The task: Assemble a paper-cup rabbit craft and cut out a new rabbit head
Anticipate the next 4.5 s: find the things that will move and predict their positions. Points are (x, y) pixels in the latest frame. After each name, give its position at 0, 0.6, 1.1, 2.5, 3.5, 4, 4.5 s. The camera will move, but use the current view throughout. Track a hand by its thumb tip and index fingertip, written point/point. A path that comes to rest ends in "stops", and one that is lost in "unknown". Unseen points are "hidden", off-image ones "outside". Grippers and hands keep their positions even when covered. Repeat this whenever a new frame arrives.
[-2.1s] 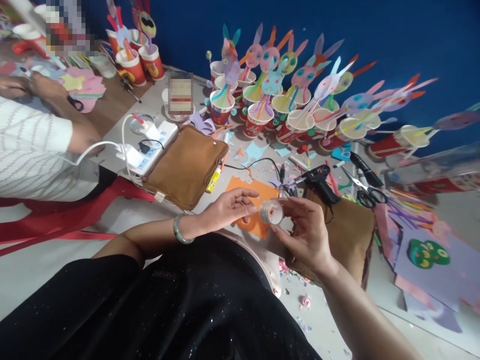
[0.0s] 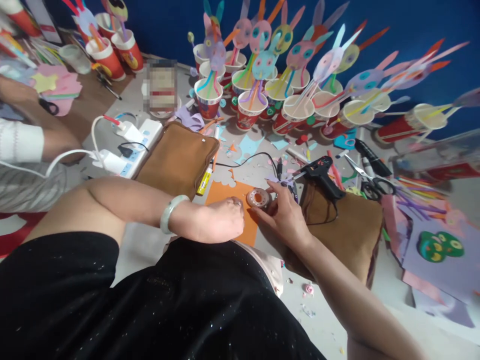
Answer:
left hand: (231, 221)/(233, 216) (248, 213)/(248, 213) (252, 199)/(251, 199) (251, 199)/(253, 195) (252, 192)/(257, 190) (252, 193)/(255, 192) (254, 196)/(258, 192)
right hand: (253, 206)/(264, 182) (259, 205)/(267, 180) (262, 206)/(273, 176) (264, 207)/(283, 173) (255, 223)/(251, 228) (254, 227)/(251, 230) (257, 223)/(250, 225)

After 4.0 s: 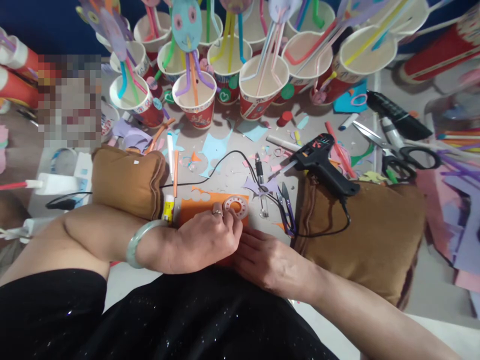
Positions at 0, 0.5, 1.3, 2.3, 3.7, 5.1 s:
right hand: (234, 260)/(233, 261) (235, 257)/(229, 258) (237, 253)/(225, 254) (237, 255)/(225, 253) (236, 256)/(231, 257) (265, 209)/(264, 196)

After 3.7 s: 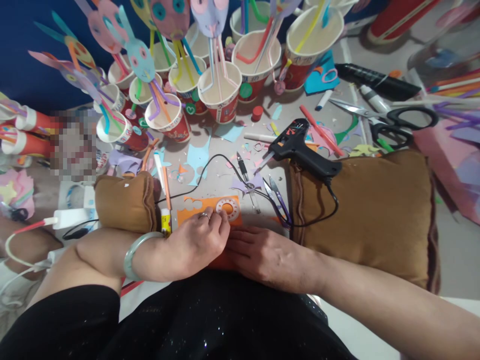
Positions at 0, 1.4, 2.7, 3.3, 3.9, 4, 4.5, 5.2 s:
black and clear pen: (247, 180) (247, 189) (216, 164) (184, 189) (188, 189) (189, 187) (198, 173) (220, 172)
left hand: (213, 220)/(223, 211) (214, 219)/(226, 218) (215, 223)/(233, 214) (223, 224)/(240, 207) (218, 222)/(233, 208) (217, 222)/(233, 208) (214, 217)/(230, 205) (216, 219)/(234, 203)
right hand: (236, 259)/(232, 260) (255, 206)/(253, 193) (201, 166)/(221, 164) (172, 192)/(197, 193) (176, 187)/(198, 191) (176, 185)/(198, 188) (186, 174)/(207, 177) (207, 168)/(231, 177)

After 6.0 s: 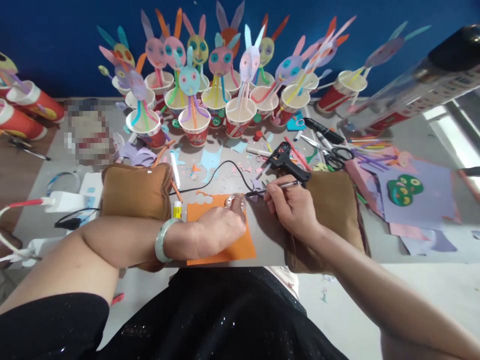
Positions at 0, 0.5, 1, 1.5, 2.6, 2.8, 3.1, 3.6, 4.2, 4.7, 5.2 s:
black and clear pen: (275, 188) (277, 214) (265, 235) (254, 244) (238, 249) (230, 244) (222, 238) (222, 238) (224, 236) (236, 244) (241, 250)
left hand: (224, 213)/(239, 202) (225, 213)/(241, 202) (226, 211)/(241, 199) (225, 212)/(236, 206) (219, 217)/(235, 212) (220, 217)/(234, 212) (224, 214)/(231, 211) (222, 216)/(235, 211) (223, 217)/(235, 211) (217, 222)/(237, 209) (217, 221)/(239, 209)
right hand: (268, 183)/(268, 194) (270, 211)/(266, 213) (258, 235)/(255, 233) (248, 240)/(243, 239) (233, 252)/(230, 247) (225, 248)/(223, 242) (220, 239)/(218, 233) (223, 241)/(217, 235) (225, 240)/(220, 239) (234, 250)/(232, 248) (237, 253)/(235, 249)

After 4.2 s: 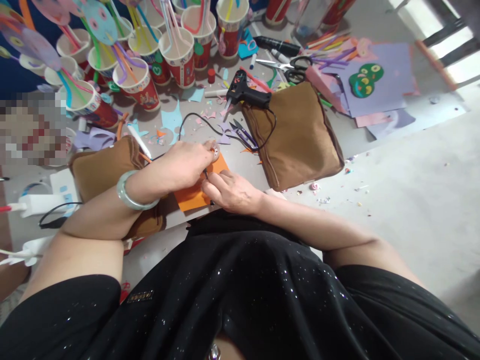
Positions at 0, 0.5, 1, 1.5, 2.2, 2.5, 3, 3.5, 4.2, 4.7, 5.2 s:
clear plastic tape spool: (212, 151) (212, 153) (213, 152) (213, 152) (212, 151) (209, 151) (211, 147) (230, 139) (260, 85) (317, 57) (359, 37)
orange paper sheet: (197, 188) (197, 188) (197, 188) (197, 188) (197, 188) (197, 188) (187, 169) (192, 163) (207, 172) stops
black and clear pen: (209, 183) (221, 186) (227, 188) (218, 186) (237, 174) (266, 135) (236, 131) (264, 114) (321, 74) (381, 43) (426, 20)
left hand: (202, 168)/(214, 161) (199, 175)/(215, 158) (199, 174)/(216, 157) (200, 165)/(216, 156) (201, 166)/(216, 154) (201, 167)/(214, 155) (213, 181)/(219, 174) (224, 183)/(225, 184) (217, 191)/(223, 188) (219, 195)/(219, 196) (217, 187)/(219, 191)
right hand: (209, 185)/(206, 188) (221, 191)/(219, 191) (224, 192)/(221, 190) (215, 185)/(212, 185) (239, 181)/(227, 178) (242, 164)/(227, 152) (216, 155)/(219, 146) (232, 148)/(244, 136) (260, 112)/(303, 97) unknown

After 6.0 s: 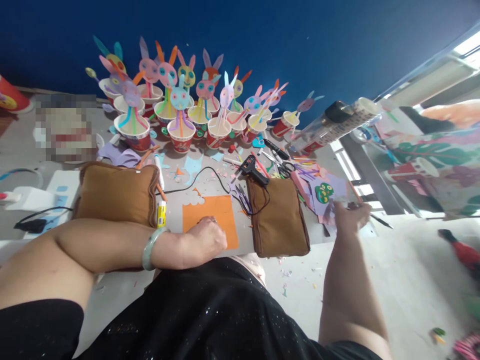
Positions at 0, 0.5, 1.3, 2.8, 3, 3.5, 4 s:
clear plastic tape spool: (341, 203) (336, 203) (329, 202) (329, 202) (329, 202) (329, 202) hidden
black and clear pen: (371, 215) (320, 187) (246, 147) (232, 182) (231, 182) (233, 184) (244, 181)
small red cap: (233, 148) (233, 148) hidden (210, 198) (209, 198) (211, 197) (214, 195)
left hand: (211, 234)/(211, 237) (211, 229)/(212, 231) (216, 223)/(217, 220) (215, 234)/(220, 237) (218, 234)/(223, 238) (220, 235)/(224, 236) (216, 225)/(219, 224)

